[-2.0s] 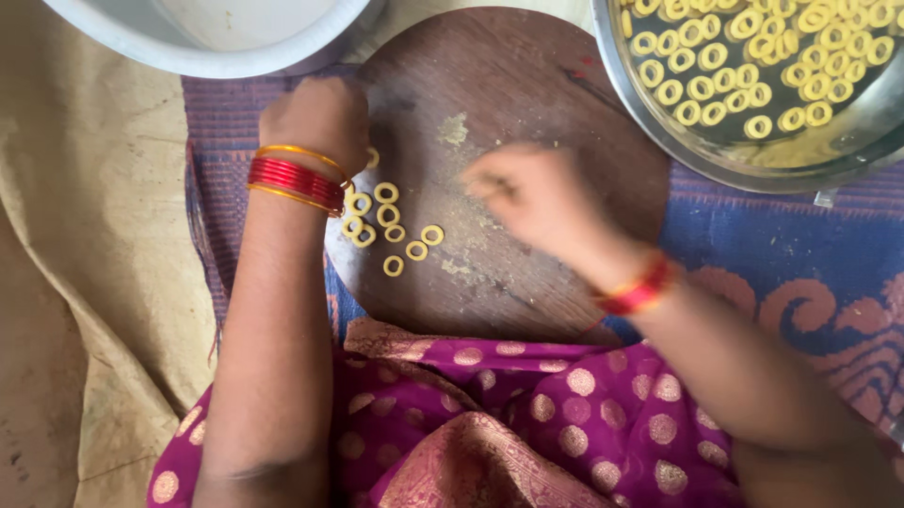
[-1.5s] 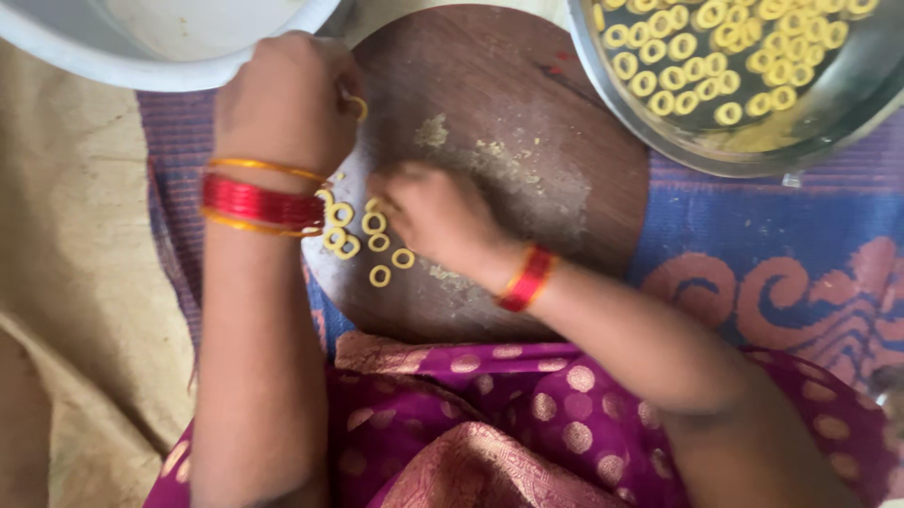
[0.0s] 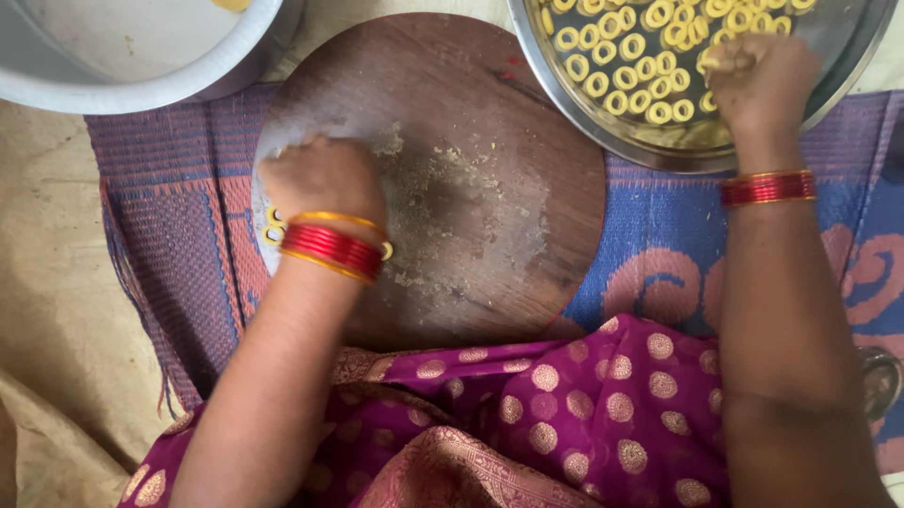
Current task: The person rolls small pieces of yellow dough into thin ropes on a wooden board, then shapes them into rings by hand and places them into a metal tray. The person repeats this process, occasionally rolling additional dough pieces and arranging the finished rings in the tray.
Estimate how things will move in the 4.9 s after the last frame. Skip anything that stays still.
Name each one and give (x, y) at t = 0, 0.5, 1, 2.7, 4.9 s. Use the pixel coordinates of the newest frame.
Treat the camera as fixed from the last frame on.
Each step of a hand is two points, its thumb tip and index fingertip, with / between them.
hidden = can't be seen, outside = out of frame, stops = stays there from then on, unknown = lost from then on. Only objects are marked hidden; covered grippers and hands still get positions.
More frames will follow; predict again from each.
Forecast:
yellow dough ring: (307, 204) (326, 193) (344, 183) hidden hidden
left hand: (347, 161)/(349, 165) (326, 184)/(326, 181) (327, 173)/(326, 154) (355, 136)/(363, 127) (384, 133)/(377, 128)
right hand: (717, 67)/(719, 68) (662, 65)/(651, 51) (393, 252)/(381, 239) (549, 82)/(526, 77) outside

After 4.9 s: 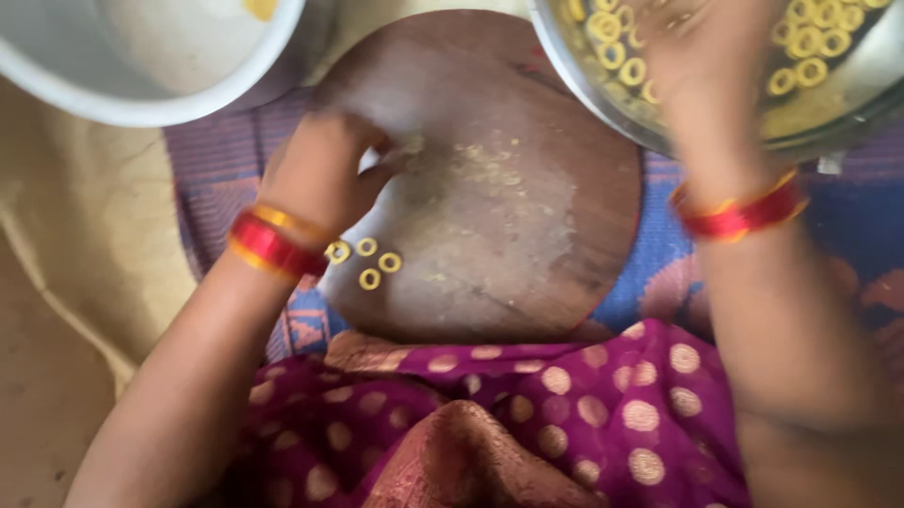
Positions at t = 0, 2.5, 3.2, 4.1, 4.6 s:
yellow dough ring: (390, 262) hidden (382, 270) (645, 81) hidden
yellow dough ring: (367, 247) hidden hidden (388, 240) (470, 208)
left hand: (396, 160)/(392, 154) (546, 55)/(562, 43) (358, 253)/(359, 250) (380, 246)/(379, 240) (446, 220)/(454, 205)
right hand: (643, 1)/outside (697, 99)/(676, 67) (402, 283)/(399, 278) (660, 89)/(644, 78) (478, 202)/(465, 188)

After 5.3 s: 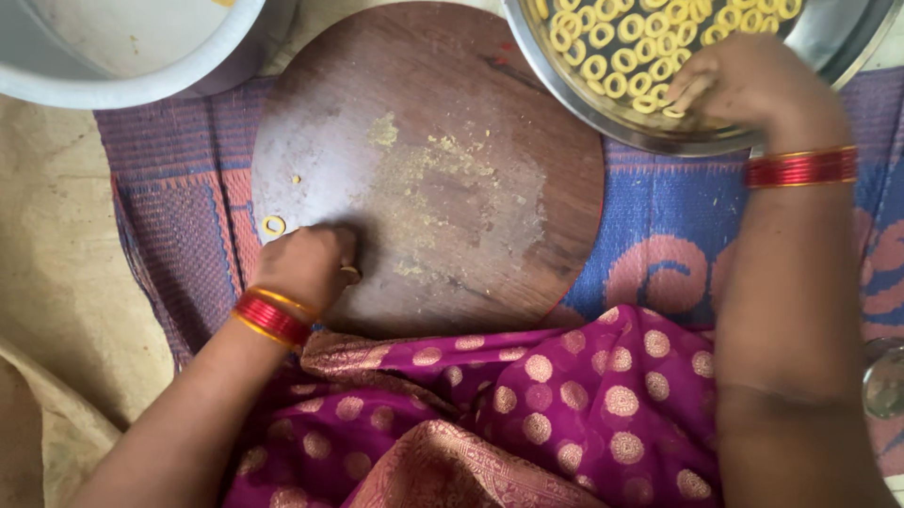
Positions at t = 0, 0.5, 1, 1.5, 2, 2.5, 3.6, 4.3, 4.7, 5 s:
yellow dough ring: (349, 272) (392, 188) hidden hidden hidden hidden hidden hidden hidden hidden
yellow dough ring: (274, 226) (280, 226) (285, 226) (348, 241) (445, 264) (756, 52) hidden hidden hidden hidden
left hand: (351, 275)/(341, 262) (375, 200)/(370, 186) (296, 235)/(290, 210) (313, 233)/(331, 218) (425, 268)/(407, 257) (357, 341)/(338, 320) (284, 182)/(282, 173) (114, 150)/(79, 90) (281, 173)/(279, 193) (300, 174)/(284, 196)
right hand: (704, 108)/(679, 88) (417, 202)/(403, 184) (759, 29)/(772, 12) (720, 73)/(714, 52) (455, 255)/(435, 232) (771, 52)/(755, 27) (627, 85)/(674, 90) (533, 157)/(546, 141) (575, 147)/(607, 146) (579, 139)/(595, 143)

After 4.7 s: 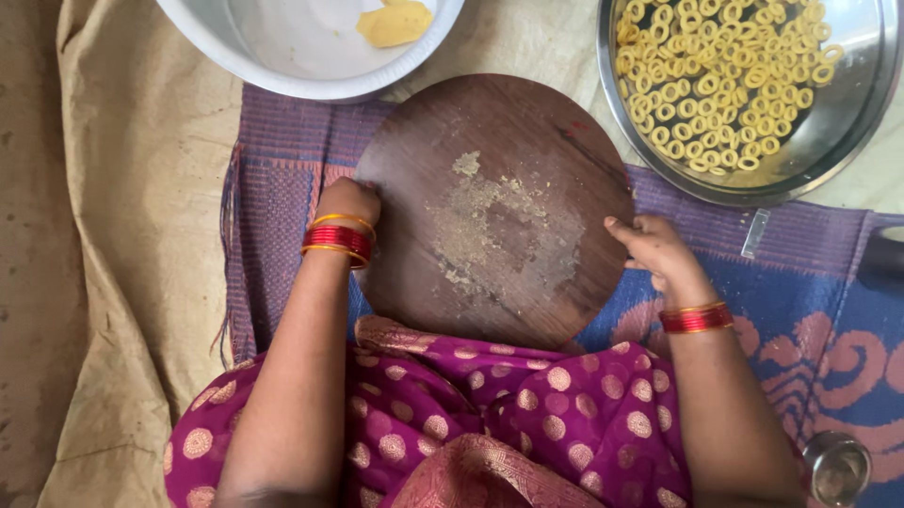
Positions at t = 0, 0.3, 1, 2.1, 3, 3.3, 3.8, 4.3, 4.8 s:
large aluminium pot: (311, 34) (311, 34) (311, 34) (305, 98) (297, 93) stops
large yellow dough lump: (394, 24) (394, 24) (394, 24) (394, 24) (526, 223) (510, 236) (512, 218) (512, 245) (527, 241)
left hand: (368, 181)/(355, 198) (382, 187)/(357, 202) (331, 139)/(285, 71) (313, 125)/(322, 108) (523, 221)/(507, 230) (500, 212)/(510, 232) (527, 255)/(524, 203) (517, 237)/(525, 227) (521, 255)/(539, 232)
right hand: (610, 220)/(630, 227) (614, 214)/(622, 222) (632, 209)/(658, 199) unknown

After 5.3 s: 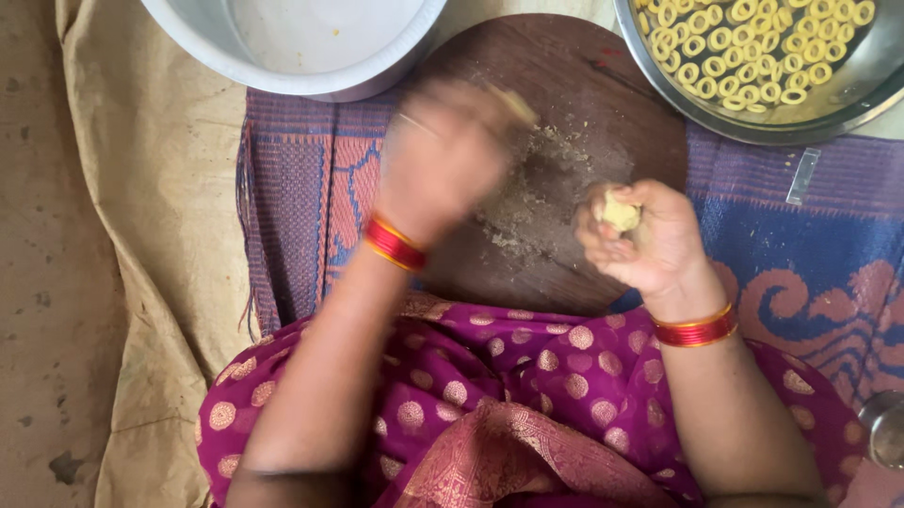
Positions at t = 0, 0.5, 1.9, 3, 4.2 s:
large yellow dough lump: (511, 107) (293, 26) (338, 36) stops
small yellow dough piece: (619, 212) (583, 194) (665, 166) (626, 182) (494, 245)
left hand: (495, 160)/(475, 134) (313, 50)/(260, 2) (493, 417)/(514, 414) (404, 443)/(445, 427) (482, 174)/(499, 131)
right hand: (625, 189)/(606, 208) (577, 184)/(575, 176) (679, 122)/(658, 147) (639, 159)/(628, 140) (568, 247)/(541, 166)

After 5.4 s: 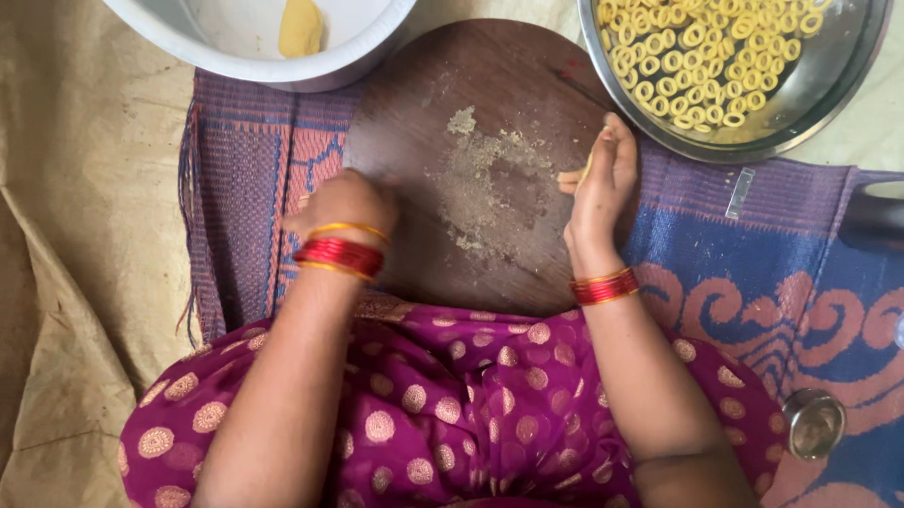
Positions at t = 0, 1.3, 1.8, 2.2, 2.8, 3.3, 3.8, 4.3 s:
round wooden board: (489, 167) (491, 156) (477, 153) stops
small yellow dough piece: (586, 169) (634, 202) hidden hidden hidden (469, 138) (466, 203) (471, 149)
left hand: (398, 184)/(362, 184) (373, 186)/(339, 181) (391, 195)/(340, 150) (420, 198)/(341, 126) (431, 213)/(347, 109) (428, 207)/(354, 100) (419, 216)/(384, 101) (432, 234)/(390, 101)
right hand: (598, 132)/(596, 115) (630, 163)/(629, 183) (452, 211)/(490, 159) (488, 88)/(545, 32) (446, 81)/(484, 17) (429, 84)/(452, 22) (461, 242)/(480, 184) (451, 145)/(480, 62)

